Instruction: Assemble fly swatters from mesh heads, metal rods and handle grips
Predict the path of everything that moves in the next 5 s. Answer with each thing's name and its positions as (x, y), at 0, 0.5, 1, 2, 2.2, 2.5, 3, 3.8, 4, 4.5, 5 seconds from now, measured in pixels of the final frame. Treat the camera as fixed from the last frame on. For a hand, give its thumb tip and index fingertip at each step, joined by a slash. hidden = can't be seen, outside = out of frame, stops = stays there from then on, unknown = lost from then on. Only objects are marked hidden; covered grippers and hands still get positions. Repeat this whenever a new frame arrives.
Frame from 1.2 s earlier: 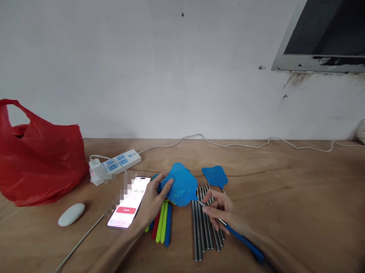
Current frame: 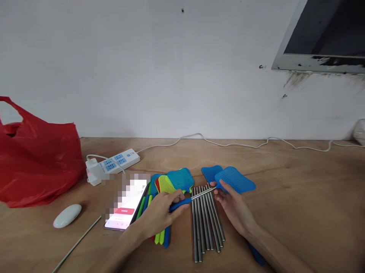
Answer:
blue fly swatter: (211, 190) (209, 195) (218, 206) (209, 218) (210, 220) (215, 213) (242, 202) (243, 212) stops
blue handle grip: (167, 237) (167, 237) (167, 237) (167, 237) (167, 237) (167, 237) (167, 237) (175, 218) (175, 222) (179, 230) (179, 230)
left hand: (189, 205)/(184, 209) (190, 209)/(190, 212) (169, 233)/(170, 236) (178, 239)/(179, 244) (180, 238)/(182, 243) (190, 237)/(193, 242) (168, 219)/(164, 227) (171, 223)/(168, 231) (174, 228)/(170, 239) (178, 236)/(172, 249) (178, 235)/(173, 247)
right hand: (218, 181)/(218, 185) (215, 185)/(214, 186) (232, 190)/(234, 192) (226, 198)/(219, 199) (227, 199)/(217, 199) (219, 208)/(212, 202) (231, 187)/(233, 191) (206, 200)/(209, 203) (198, 210)/(198, 212) (187, 216)/(195, 220) (193, 215)/(198, 222)

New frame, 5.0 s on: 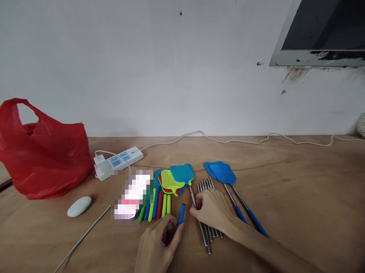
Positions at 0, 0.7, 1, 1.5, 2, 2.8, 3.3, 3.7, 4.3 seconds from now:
blue handle grip: (181, 217) (185, 218) (183, 217) (180, 214) (180, 217) (174, 208) (172, 208) (174, 210) (176, 212)
metal rod: hidden (209, 180) (207, 183) (203, 183) (201, 191) (185, 180) (181, 180) (183, 182) (186, 187)
metal rod: hidden (194, 221) (194, 221) (194, 221) (194, 221) (195, 217) (201, 212) (198, 210) (198, 210)
left hand: (180, 222)/(175, 234) (184, 224)/(182, 227) (185, 223)/(181, 225) (181, 223)/(178, 225) (182, 225)/(180, 225) (175, 219)/(172, 215) (174, 220)/(173, 211) (175, 221)/(175, 216) (178, 225)/(177, 222)
right hand: (194, 206)/(199, 212) (209, 175)/(210, 178) (208, 177)/(209, 180) (205, 179)/(204, 182) (193, 204)/(192, 200) (195, 205)/(194, 208) (200, 202)/(199, 201) (198, 197)/(197, 184) (202, 197)/(196, 186)

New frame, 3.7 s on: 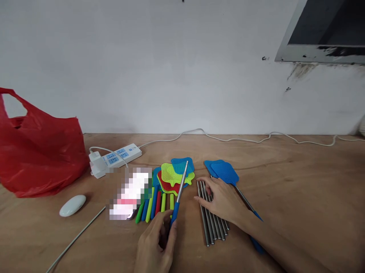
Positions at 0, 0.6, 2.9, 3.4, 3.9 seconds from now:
blue mesh swatter head: (182, 165) (182, 165) (211, 168) (211, 168) (218, 166)
right hand: (198, 196)/(198, 183) (203, 197)/(196, 185) (217, 175)/(207, 172) (218, 177)/(205, 173) (220, 178)/(208, 175)

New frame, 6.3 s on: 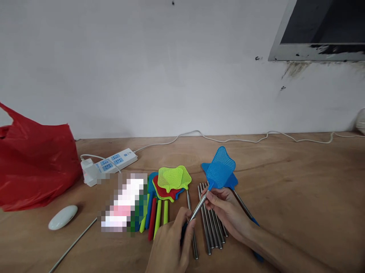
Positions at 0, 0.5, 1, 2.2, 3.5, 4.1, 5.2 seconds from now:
blue handle grip: (184, 231) (171, 234) (161, 235) (227, 227) (229, 247) stops
metal rod: (198, 207) (200, 201) (196, 203) (221, 189) (223, 192) stops
blue mesh swatter head: (220, 168) (229, 161) (229, 168) (211, 152) (217, 169) stops
metal rod: (192, 226) (192, 226) (192, 226) (192, 226) (192, 226) (204, 234) (204, 230)
lime green handle grip: (166, 213) (166, 213) (166, 213) (166, 213) (166, 213) (160, 221) (161, 222)
left hand: (193, 220)/(194, 229) (183, 227)/(183, 233) (172, 233)/(175, 226) (172, 217)/(175, 222) (167, 188)/(166, 192) (173, 208)/(162, 216) (175, 212)/(166, 220)
right hand: (207, 193)/(205, 194) (218, 176)/(218, 178) (216, 177)/(215, 180) (213, 175)/(221, 169) (196, 220)/(190, 213) (195, 223)/(200, 224) (201, 217)/(199, 213)

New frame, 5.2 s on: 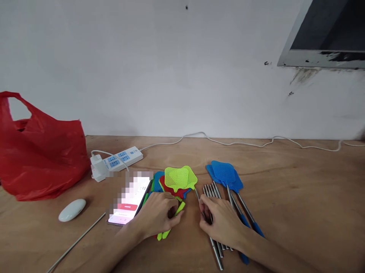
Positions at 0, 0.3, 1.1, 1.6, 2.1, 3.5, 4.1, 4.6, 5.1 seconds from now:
metal rod: (209, 231) (212, 209) (217, 190) (214, 197) (249, 193) (223, 190) (210, 209) stops
lime green handle grip: (174, 219) (179, 217) (186, 210) (190, 213) (209, 206) (237, 238) (254, 242) stops
lime green mesh swatter head: (176, 178) (176, 178) (176, 178) (176, 178) (176, 178) (182, 196) (176, 184) stops
left hand: (180, 212)/(171, 219) (185, 212)/(174, 220) (189, 214)/(180, 218) (193, 218)/(181, 220) (174, 190)/(178, 184) (181, 212)/(181, 191) (178, 195)/(175, 176) (180, 194)/(175, 176) (174, 183)/(169, 166)
right hand: (206, 218)/(205, 214) (211, 196)/(218, 192) (224, 180)/(223, 183) (209, 198)/(210, 198) (248, 193)/(236, 195) (220, 186)/(211, 193) (209, 205)/(199, 202) (208, 206)/(200, 204) (206, 210)/(201, 207)

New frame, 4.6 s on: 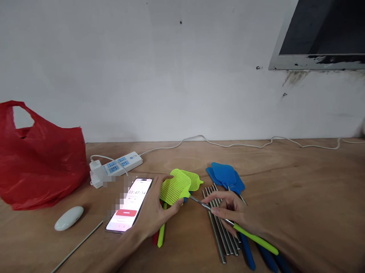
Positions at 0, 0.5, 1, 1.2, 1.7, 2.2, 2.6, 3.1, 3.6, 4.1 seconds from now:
metal rod: (211, 210) (213, 212) (215, 199) (216, 195) (212, 202) (207, 204) (206, 210) (207, 210) (211, 208) (236, 196)
lime green handle grip: (255, 239) (256, 241) (249, 240) (210, 241) (187, 235) (185, 222) (166, 233) (181, 229) (189, 226) (259, 239)
lime green mesh swatter head: (175, 187) (173, 187) (186, 171) (220, 161) (235, 176) (240, 183) (255, 183) (243, 188) (244, 185) (216, 161)
left hand: (180, 196)/(174, 178) (173, 185)/(168, 169) (165, 181)/(161, 166) (167, 181)/(168, 180) (202, 220)/(193, 227) (196, 219)/(196, 221) (176, 232)/(179, 235) (193, 227)/(195, 229) (193, 229)/(191, 240) (186, 211)/(189, 191)
right hand: (209, 208)/(201, 206) (207, 211)/(202, 209) (211, 192)/(205, 197) (216, 184)/(214, 189) (220, 181)/(208, 189) (219, 183)/(211, 191) (238, 182)/(231, 191) (221, 187)/(211, 202) (220, 190)/(215, 199) (222, 177)/(232, 172)

